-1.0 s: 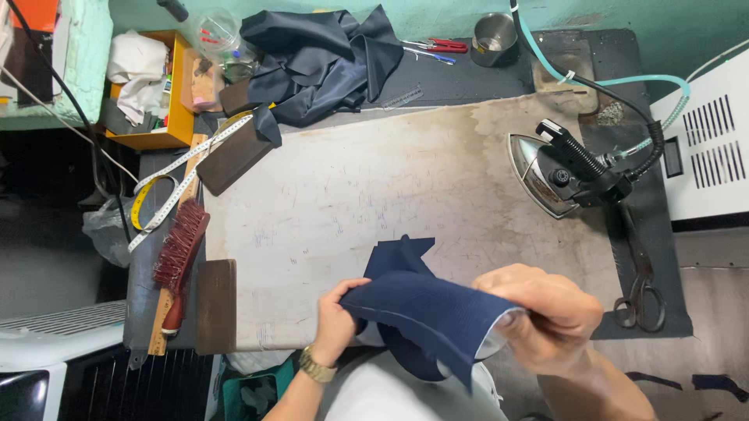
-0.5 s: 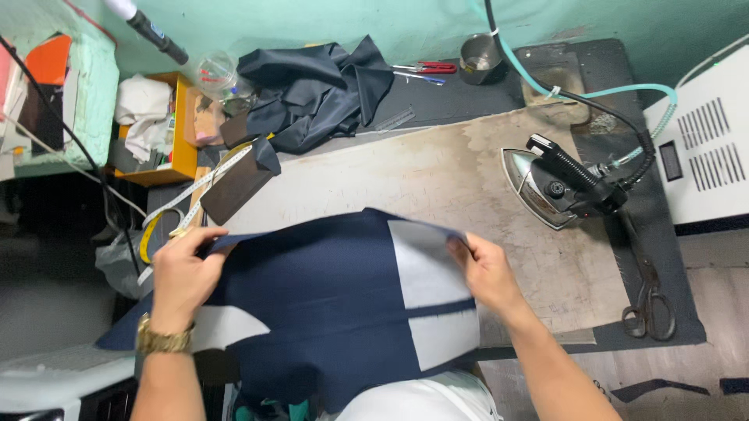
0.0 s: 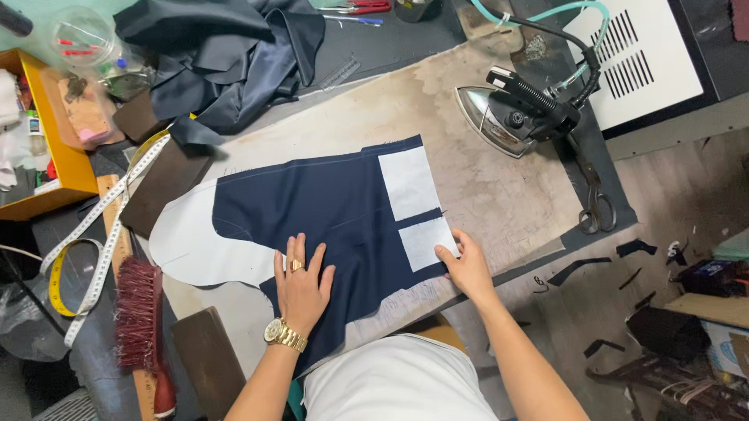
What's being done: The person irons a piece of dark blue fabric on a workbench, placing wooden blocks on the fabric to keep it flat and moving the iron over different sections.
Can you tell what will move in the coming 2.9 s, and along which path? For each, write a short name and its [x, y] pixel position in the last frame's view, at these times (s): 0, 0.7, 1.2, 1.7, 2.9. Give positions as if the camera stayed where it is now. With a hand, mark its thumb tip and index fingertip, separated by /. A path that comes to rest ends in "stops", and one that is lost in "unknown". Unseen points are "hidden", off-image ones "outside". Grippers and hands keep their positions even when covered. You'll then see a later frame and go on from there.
dark blue sleeve piece with white interfacing: [328, 234] [340, 236] [349, 237] [363, 215] [344, 186]
left hand: [331, 264]/[322, 245] [314, 291]/[306, 273] [295, 274]/[278, 264] [261, 241]/[247, 226] [232, 245]/[190, 265]
right hand: [436, 247]/[448, 233] [452, 206]/[460, 195] [416, 150]/[416, 122] [448, 153]/[457, 128] [470, 179]/[484, 165]

